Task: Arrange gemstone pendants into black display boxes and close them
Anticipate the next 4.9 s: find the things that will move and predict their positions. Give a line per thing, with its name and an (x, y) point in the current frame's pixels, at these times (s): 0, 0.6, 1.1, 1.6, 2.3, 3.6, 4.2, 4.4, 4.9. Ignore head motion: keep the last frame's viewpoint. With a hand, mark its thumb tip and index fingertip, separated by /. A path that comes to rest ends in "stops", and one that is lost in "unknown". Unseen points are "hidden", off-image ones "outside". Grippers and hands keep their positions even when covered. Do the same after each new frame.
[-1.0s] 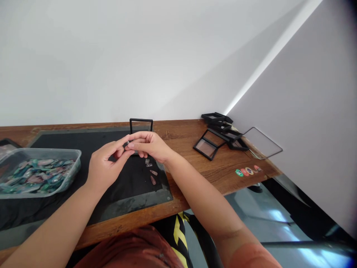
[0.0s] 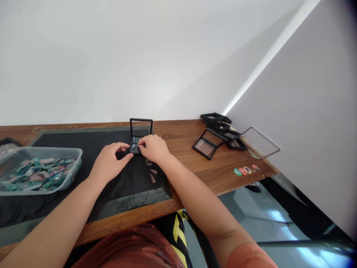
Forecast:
mottled grey gemstone pendant: (147, 161) (147, 161) (147, 161) (147, 162) (139, 152) (134, 146) (133, 148) stops
left hand: (132, 154)/(129, 148) (132, 157)/(130, 149) (133, 158)/(129, 152) (134, 158)/(129, 155) (125, 145)/(131, 150) (137, 149)/(135, 156) (130, 144)/(132, 157) (128, 145)/(132, 147) (131, 148)/(131, 153)
right hand: (141, 147)/(137, 148) (140, 149)/(138, 146) (141, 149)/(141, 149) (149, 163)/(148, 159) (140, 155)/(141, 153) (136, 150)/(134, 145) (134, 151)/(134, 146) (133, 152)/(133, 146) (135, 152)/(130, 148)

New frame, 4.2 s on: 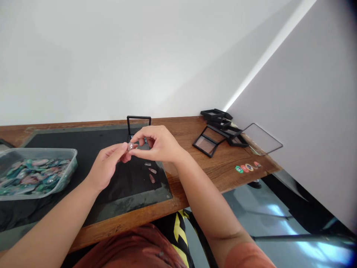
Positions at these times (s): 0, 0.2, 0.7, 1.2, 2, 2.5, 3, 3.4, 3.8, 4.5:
mottled grey gemstone pendant: (131, 147) (130, 147) (129, 148) (138, 135) (141, 146) stops
narrow pink-grey gemstone pendant: (148, 164) (148, 164) (148, 164) (148, 164) (148, 164) (148, 164) (151, 164) (151, 164) (151, 142) (145, 144)
pink teardrop gemstone pendant: (153, 170) (153, 170) (153, 170) (153, 170) (153, 170) (153, 170) (155, 173) (141, 153) (125, 138) (129, 140)
left hand: (127, 143)/(130, 156) (125, 144)/(129, 146) (128, 148)/(129, 152) (134, 149)/(134, 152) (146, 173)/(151, 167) (148, 173)/(150, 170) (150, 171)/(152, 174) (137, 157)/(137, 158) (125, 142)/(126, 143) (127, 145)/(128, 145)
right hand: (131, 150)/(131, 145) (130, 152)/(130, 145) (133, 152)/(127, 147) (139, 140)/(138, 134) (142, 150)/(142, 145) (143, 149)/(144, 144) (153, 164)/(151, 160) (151, 166)/(152, 164) (151, 145)/(152, 146) (148, 147)/(146, 142)

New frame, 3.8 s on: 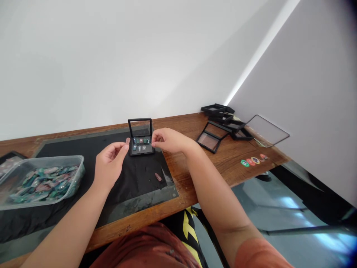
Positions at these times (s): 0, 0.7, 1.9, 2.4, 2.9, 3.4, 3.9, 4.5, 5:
narrow pink-grey gemstone pendant: (153, 144) (148, 146) (145, 148) (147, 147) (147, 148) (147, 147) stops
pink teardrop gemstone pendant: (128, 141) (132, 144) (131, 144) (132, 145) stops
right hand: (154, 146)/(155, 147) (151, 148)/(149, 144) (147, 151)/(143, 144) (148, 150)/(144, 146) (149, 150)/(148, 148) (147, 149)/(146, 148) (147, 149)/(147, 148) (149, 149)/(147, 150) (146, 153)/(148, 152)

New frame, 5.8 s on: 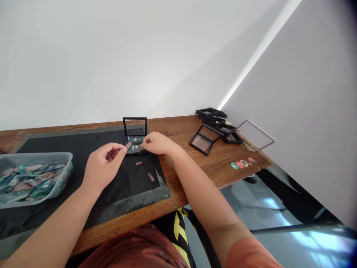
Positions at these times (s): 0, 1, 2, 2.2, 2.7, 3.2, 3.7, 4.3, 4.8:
narrow pink-grey gemstone pendant: (138, 163) (138, 163) (138, 163) (139, 166) (139, 165) (138, 164) (139, 163) (132, 147) (128, 153)
pink teardrop gemstone pendant: (128, 145) (128, 145) (128, 146) (128, 145) (128, 146) (128, 146) (128, 146) (137, 165) hidden
left hand: (125, 149)/(125, 151) (125, 149)/(124, 151) (125, 150)/(124, 150) (125, 150)/(124, 150) (125, 150)/(124, 151) (125, 150)/(124, 151) (125, 150)/(124, 151) (131, 160)/(131, 154) (126, 157)/(129, 150)
right hand: (142, 146)/(146, 151) (149, 166)/(145, 166) (144, 165)/(140, 162) (144, 164)/(141, 165) (142, 158)/(143, 158) (138, 168)/(139, 161) (139, 166)/(142, 163) (131, 144)/(129, 145) (127, 156)/(129, 147)

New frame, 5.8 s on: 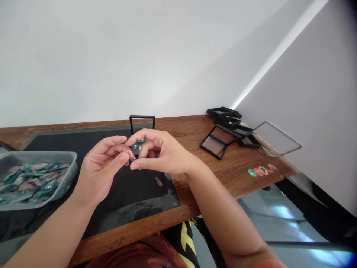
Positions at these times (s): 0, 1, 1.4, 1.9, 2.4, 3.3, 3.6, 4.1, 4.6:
narrow pink-grey gemstone pendant: (131, 155) (133, 159) (134, 158) (135, 158) (137, 161) (138, 161) (138, 161) (138, 161) (139, 157)
left hand: (128, 153)/(126, 139) (131, 154)/(129, 144) (132, 154)/(128, 144) (133, 154)/(129, 146) (135, 155)/(130, 148) (136, 155)/(130, 148) (136, 156)/(131, 149) (136, 156)/(131, 149) (136, 151)/(132, 146)
right hand: (129, 173)/(128, 148) (133, 167)/(129, 154) (135, 165)/(128, 154) (136, 167)/(130, 155) (140, 166)/(130, 157) (141, 166)/(131, 159) (142, 164)/(131, 160) (141, 166)/(131, 160) (139, 164)/(135, 156)

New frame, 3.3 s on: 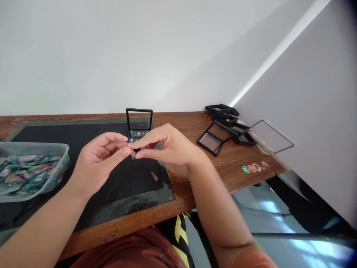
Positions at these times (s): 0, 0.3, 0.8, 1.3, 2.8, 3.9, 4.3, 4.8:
narrow pink-grey gemstone pendant: (133, 154) (134, 154) (134, 154) (134, 150) (147, 137) (148, 137) (154, 133) (150, 133)
left hand: (131, 148)/(126, 141) (131, 149)/(126, 142) (132, 150)/(127, 143) (132, 144)/(127, 140) (133, 159)/(133, 157) (132, 158)/(132, 159) stops
right hand: (136, 160)/(126, 152) (137, 158)/(126, 154) (136, 159)/(125, 153) (134, 158)/(130, 149) (147, 140)/(146, 137) (148, 141)/(150, 143) (156, 134)/(156, 136) (153, 136)/(152, 136)

